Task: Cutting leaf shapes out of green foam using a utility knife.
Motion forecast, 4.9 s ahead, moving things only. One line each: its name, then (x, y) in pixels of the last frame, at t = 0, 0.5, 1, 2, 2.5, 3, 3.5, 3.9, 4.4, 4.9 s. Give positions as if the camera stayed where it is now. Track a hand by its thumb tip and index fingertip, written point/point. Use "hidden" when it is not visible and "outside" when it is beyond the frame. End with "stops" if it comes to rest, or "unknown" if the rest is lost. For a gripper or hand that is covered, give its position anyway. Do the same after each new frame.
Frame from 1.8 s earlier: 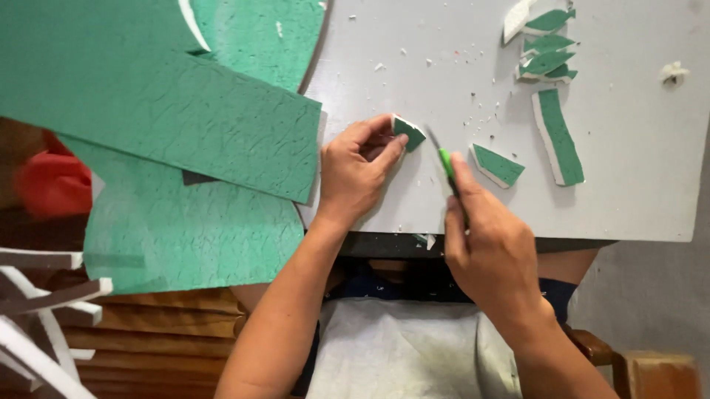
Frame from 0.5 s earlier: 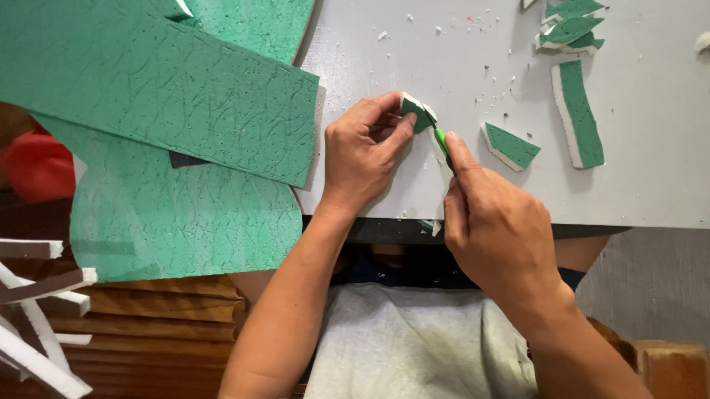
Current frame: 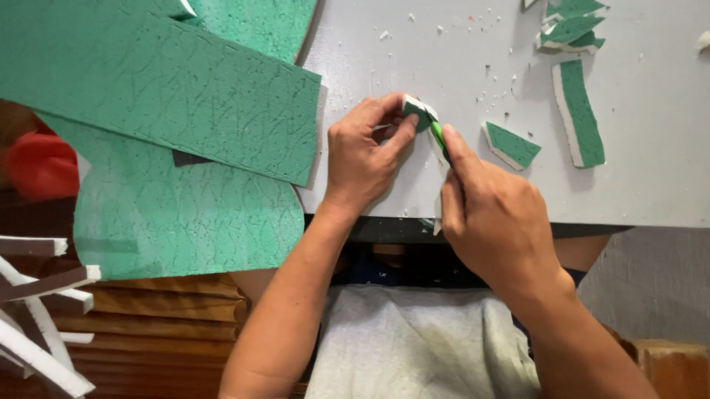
green utility knife: (439, 136) (438, 138) (439, 141) (464, 158) (442, 155) (444, 150) (437, 150) (435, 146) (431, 140) (506, 231)
small green foam leaf piece: (418, 113) (419, 114) (420, 116) (411, 124) (415, 123) (420, 120) (418, 120) (415, 119) (415, 119) (406, 131)
left hand: (414, 118)/(413, 103) (414, 119)/(414, 106) (415, 122)/(413, 107) (407, 125)/(396, 117) (415, 136)/(422, 114) (418, 134)/(424, 110) (419, 135)/(425, 111) (419, 133)/(426, 114) (418, 133)/(424, 113) (414, 144)/(408, 119)
right hand: (461, 181)/(447, 129) (460, 180)/(446, 131) (460, 184)/(447, 135) (468, 185)/(468, 144) (446, 184)/(444, 142) (449, 182)/(447, 139) (444, 183)/(438, 139) (444, 181)/(439, 136) (444, 177)/(436, 133) (510, 257)/(510, 211)

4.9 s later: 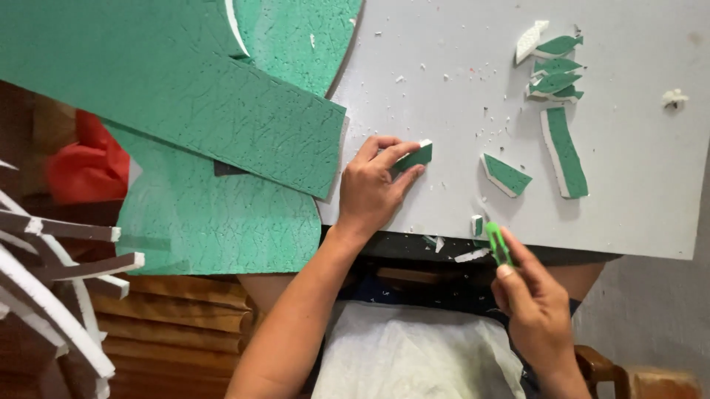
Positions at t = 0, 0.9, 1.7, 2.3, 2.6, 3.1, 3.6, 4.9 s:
green utility knife: (499, 247) (449, 190) (444, 185) (440, 186) (440, 189) (495, 188) (515, 198) (483, 182)
small green foam leaf piece: (414, 156) (420, 159) (421, 159) (420, 158) (421, 158) (418, 161) (417, 172) (421, 184)
left hand: (420, 168)/(416, 146) (418, 169)/(419, 152) (418, 167)/(420, 154) (416, 166)/(417, 149) (417, 166)/(418, 149) (417, 169)/(420, 150) (418, 181)/(412, 152) (425, 195)/(412, 169)
right hand: (503, 270)/(503, 231) (454, 211)/(451, 176) (451, 205)/(444, 172) (446, 204)/(438, 172) (448, 210)/(439, 175) (482, 208)/(487, 179) (470, 204)/(489, 219) (489, 197)/(464, 207)

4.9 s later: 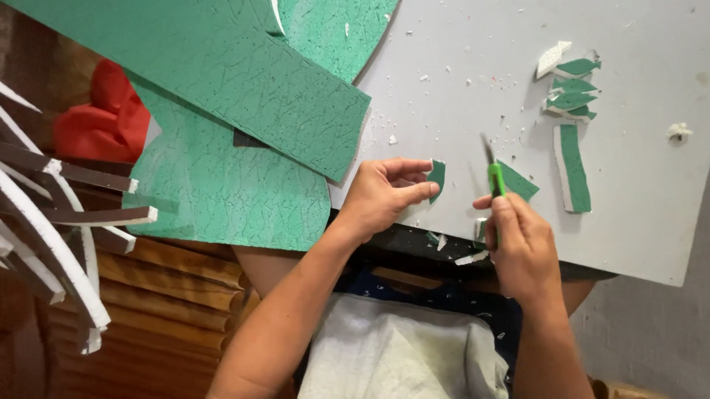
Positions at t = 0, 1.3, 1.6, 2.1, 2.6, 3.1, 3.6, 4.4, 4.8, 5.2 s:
green utility knife: (496, 184) (462, 193) (458, 185) (455, 184) (484, 198) (452, 208) (454, 204) (445, 199) (451, 194) (446, 200)
small green foam leaf piece: (435, 180) (439, 167) (440, 168) (439, 168) (433, 164) (428, 158) stops
left hand: (439, 190)/(427, 165) (439, 177)/(437, 165) (439, 177)/(438, 165) (438, 177)/(437, 165) (434, 176)/(429, 158) (428, 164)/(420, 140) (422, 164)/(416, 152) stops
right hand: (501, 198)/(475, 207) (466, 221)/(467, 180) (466, 213)/(461, 175) (466, 214)/(460, 174) (495, 239)/(491, 182) (457, 217)/(449, 185) (458, 214)/(453, 178) (449, 207)/(441, 176) (455, 202)/(447, 171) (451, 209)/(442, 177)

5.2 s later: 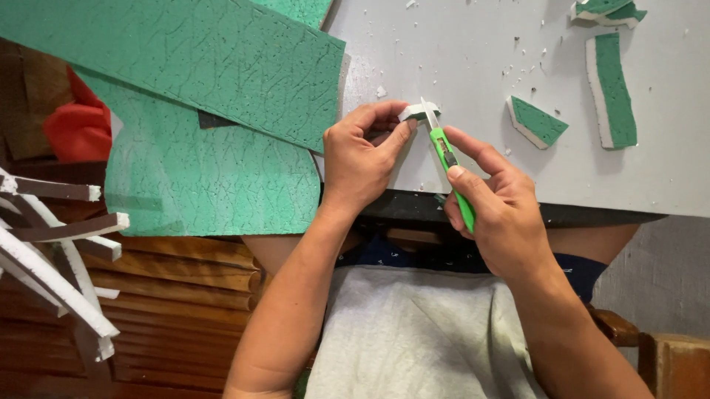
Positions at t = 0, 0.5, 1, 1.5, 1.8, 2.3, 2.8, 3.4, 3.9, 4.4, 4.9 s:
green utility knife: (447, 158) (444, 155) (440, 149) (441, 149) (441, 148) (444, 154) (438, 149) (505, 213) (505, 175) (481, 162) (463, 165)
small green foam leaf piece: (418, 113) (418, 113) (417, 110) (421, 111) (422, 110) (424, 114) (426, 113) (425, 114) (424, 126) (427, 121) (437, 120)
left hand: (415, 122)/(409, 110) (414, 124)/(409, 110) (409, 118)/(402, 105) (410, 121)/(405, 108) (410, 120)/(405, 109) (412, 120)/(407, 109) (410, 124)/(410, 113) (408, 121)/(407, 102) (411, 117)/(419, 102) (420, 105)/(428, 91) (429, 104)/(432, 86)
right hand: (453, 170)/(441, 130) (448, 164)/(436, 128) (444, 158)/(431, 123) (445, 161)/(432, 124) (445, 158)/(432, 122) (449, 166)/(437, 130) (443, 158)/(431, 127) (509, 228)/(501, 187) (509, 198)/(500, 169) (478, 187)/(482, 138) (463, 186)/(459, 139)

